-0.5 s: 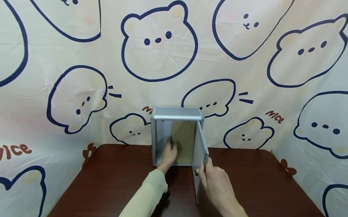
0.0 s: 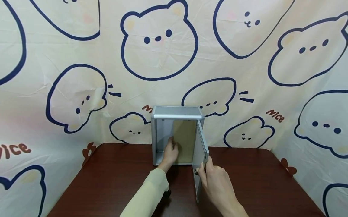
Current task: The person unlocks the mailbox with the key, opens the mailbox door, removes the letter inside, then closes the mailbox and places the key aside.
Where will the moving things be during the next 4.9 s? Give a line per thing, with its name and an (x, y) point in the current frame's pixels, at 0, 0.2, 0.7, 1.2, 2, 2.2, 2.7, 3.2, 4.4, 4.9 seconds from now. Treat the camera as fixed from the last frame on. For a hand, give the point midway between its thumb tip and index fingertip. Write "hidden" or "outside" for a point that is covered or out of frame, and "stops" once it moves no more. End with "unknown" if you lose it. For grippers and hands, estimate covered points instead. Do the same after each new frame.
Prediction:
brown paper envelope: (184, 142) (184, 141) (182, 141) (178, 141) (180, 149) (179, 149) (177, 156) (173, 162) (165, 182) (168, 184)
left hand: (172, 139) (172, 139) (170, 138) (166, 137) (168, 147) (166, 147) (165, 151) (163, 153) (163, 170) (164, 174)

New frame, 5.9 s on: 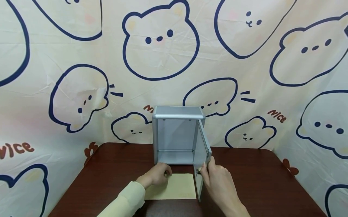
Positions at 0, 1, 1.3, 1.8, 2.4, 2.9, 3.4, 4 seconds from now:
left hand: (165, 177) (160, 162) (151, 150) (138, 120) (152, 105) (156, 106) stops

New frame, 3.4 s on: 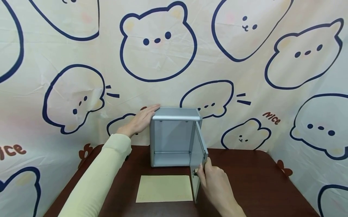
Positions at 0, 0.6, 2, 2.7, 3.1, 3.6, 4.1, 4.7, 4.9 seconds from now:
right hand: (198, 167) (197, 167) (198, 170) (200, 170) (207, 169) (200, 172) (197, 174) (195, 174) (193, 174)

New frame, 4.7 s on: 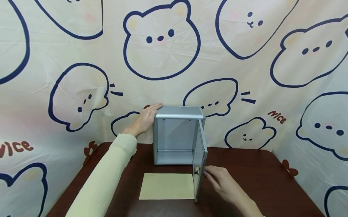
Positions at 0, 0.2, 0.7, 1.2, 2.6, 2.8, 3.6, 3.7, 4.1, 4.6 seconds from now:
silver-framed mailbox door: (200, 157) (198, 157) (194, 156) (191, 156) (182, 151) (182, 151) (179, 148) (179, 148) (178, 146) (179, 145)
small black-headed key: (205, 173) (202, 173) (197, 173) (189, 171) (174, 162) (172, 160) (167, 154) (167, 154) (165, 151) (165, 149)
right hand: (198, 173) (196, 173) (190, 172) (184, 172) (170, 166) (168, 164) (163, 159) (162, 158) (159, 155) (160, 155)

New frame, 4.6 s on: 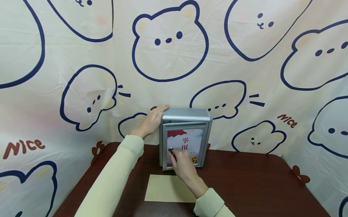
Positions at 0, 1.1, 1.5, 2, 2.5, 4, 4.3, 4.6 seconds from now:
small black-headed key: (171, 151) (171, 147) (171, 147) (171, 146) (171, 146) (173, 149) (182, 153) (193, 161)
right hand: (166, 156) (166, 153) (166, 153) (168, 148) (167, 148) (170, 152) (178, 155) (191, 166)

